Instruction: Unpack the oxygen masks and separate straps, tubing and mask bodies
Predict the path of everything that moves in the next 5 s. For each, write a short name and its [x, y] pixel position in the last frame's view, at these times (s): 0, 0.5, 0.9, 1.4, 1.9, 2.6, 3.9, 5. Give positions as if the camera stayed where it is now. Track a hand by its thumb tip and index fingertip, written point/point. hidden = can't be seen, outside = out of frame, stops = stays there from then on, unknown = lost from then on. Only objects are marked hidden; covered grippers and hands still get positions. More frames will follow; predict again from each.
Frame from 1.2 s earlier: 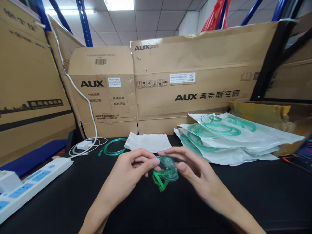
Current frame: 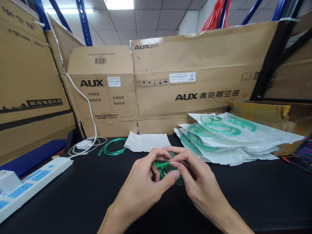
clear oxygen mask with green strap: [167, 169] [158, 170] [147, 163] [166, 160] [169, 159] [181, 161] [178, 163] outside
coiled green oxygen tubing: [114, 146] [114, 146] [114, 146] [114, 146] [114, 146] [114, 146] [133, 188] [143, 188]
left hand: [176, 170]/[173, 159] [163, 169]/[164, 160] [152, 163]/[152, 154] [163, 163]/[168, 164] [163, 159]/[165, 158] [169, 177]/[168, 178] [152, 172]/[153, 160] [135, 168]/[138, 165]
right hand: [174, 161]/[171, 166] [181, 156]/[179, 161] [199, 141]/[198, 146] [180, 151]/[174, 143] [169, 154]/[159, 149] [172, 154]/[169, 147] [169, 162]/[169, 158] outside

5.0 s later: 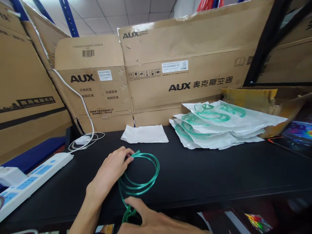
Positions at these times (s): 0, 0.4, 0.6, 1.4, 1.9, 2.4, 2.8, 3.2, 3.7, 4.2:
clear oxygen mask with green strap: [131, 220] [131, 224] [138, 201] [160, 162] [169, 151] [160, 158] [158, 160] [159, 156] [161, 154] [160, 153]
left hand: [132, 158]/[134, 156] [132, 158]/[135, 155] [133, 159]/[136, 156] [137, 159]/[138, 159] [138, 158]/[140, 157] [142, 157]/[144, 155] [144, 156]/[146, 156] [145, 153]/[147, 153] [143, 151]/[149, 154] [147, 151]/[149, 152]
right hand: outside [140, 215]/[138, 218] [129, 219]/[135, 198] [147, 163]/[150, 165] [163, 152]/[169, 144] [151, 164]/[150, 155] [152, 167]/[149, 156] [152, 157]/[152, 156] [154, 157]/[151, 154] [152, 157]/[152, 147]

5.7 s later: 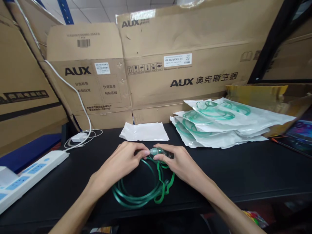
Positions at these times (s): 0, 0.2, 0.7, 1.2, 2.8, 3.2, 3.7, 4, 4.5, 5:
clear oxygen mask with green strap: [160, 154] [161, 154] [160, 154] [159, 153] [153, 135] [121, 129] [163, 129] [170, 134] [176, 143] [170, 139]
coiled green oxygen tubing: [138, 183] [138, 184] [139, 182] [138, 183] [161, 174] [152, 154] [156, 165] [160, 170] [162, 175] [161, 174]
left hand: [148, 150]/[150, 155] [147, 151]/[151, 152] [146, 149]/[150, 150] [143, 149]/[147, 155] [147, 154]/[147, 156] [137, 143]/[138, 152] [149, 148]/[157, 141] [153, 152]/[165, 149] [157, 151]/[151, 147] [154, 155]/[155, 159]
right hand: [156, 155]/[152, 148] [154, 155]/[152, 152] [155, 149]/[156, 157] [155, 152]/[151, 152] [169, 169]/[164, 180] [158, 143]/[158, 155] [152, 147]/[149, 146] [157, 145]/[153, 144] [159, 147]/[160, 146] [157, 156]/[159, 149]

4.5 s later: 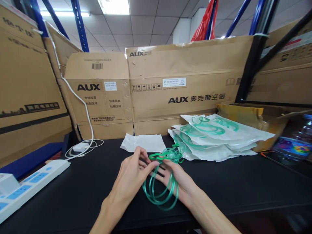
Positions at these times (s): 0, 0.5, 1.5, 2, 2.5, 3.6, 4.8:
clear oxygen mask with green strap: [173, 155] [168, 151] [192, 158] [188, 157] [172, 166] [160, 165] [148, 162]
coiled green oxygen tubing: [161, 185] [160, 184] [196, 202] [197, 210] [203, 217] [181, 200] [168, 181]
white and clear packaging pouch: [143, 143] [143, 143] [144, 144] [151, 161] [147, 162] [154, 165] [153, 168]
left hand: [156, 162]/[151, 158] [154, 165]/[154, 170] [163, 154]/[161, 150] [153, 179]/[154, 176] [155, 163]/[153, 171] [171, 173]/[178, 166] [171, 169]/[178, 171]
right hand: [159, 158]/[159, 157] [156, 166]/[158, 160] [180, 169]/[182, 169] [179, 176]/[177, 166] [172, 190]/[171, 179] [170, 166]/[167, 167] [184, 190]/[173, 181]

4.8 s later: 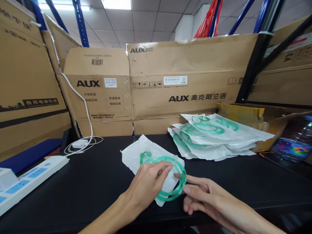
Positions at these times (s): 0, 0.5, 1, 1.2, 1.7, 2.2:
clear oxygen mask with green strap: [147, 160] [141, 156] [138, 155] [140, 155] [140, 158] [172, 127]
coiled green oxygen tubing: [167, 179] [157, 166] [155, 172] [155, 172] [147, 183] [210, 141]
white and clear packaging pouch: [152, 166] [156, 169] [154, 174] [153, 174] [149, 181] [210, 142]
left hand: [169, 167]/[177, 169] [178, 173]/[187, 172] [163, 159]/[164, 154] [172, 185]/[167, 165] [146, 177]/[147, 157] [125, 141]/[126, 138]
right hand: [182, 187]/[172, 179] [166, 170]/[158, 171] [181, 182]/[176, 193] [180, 169]/[174, 163] [171, 205]/[153, 188] [225, 150]/[214, 135]

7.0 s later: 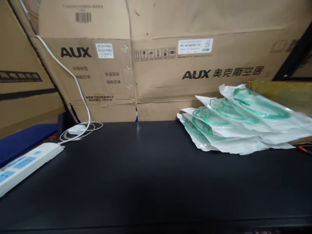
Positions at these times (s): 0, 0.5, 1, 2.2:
pouch packed with green oxygen mask set: [217, 129] [217, 129] [217, 129] [195, 124]

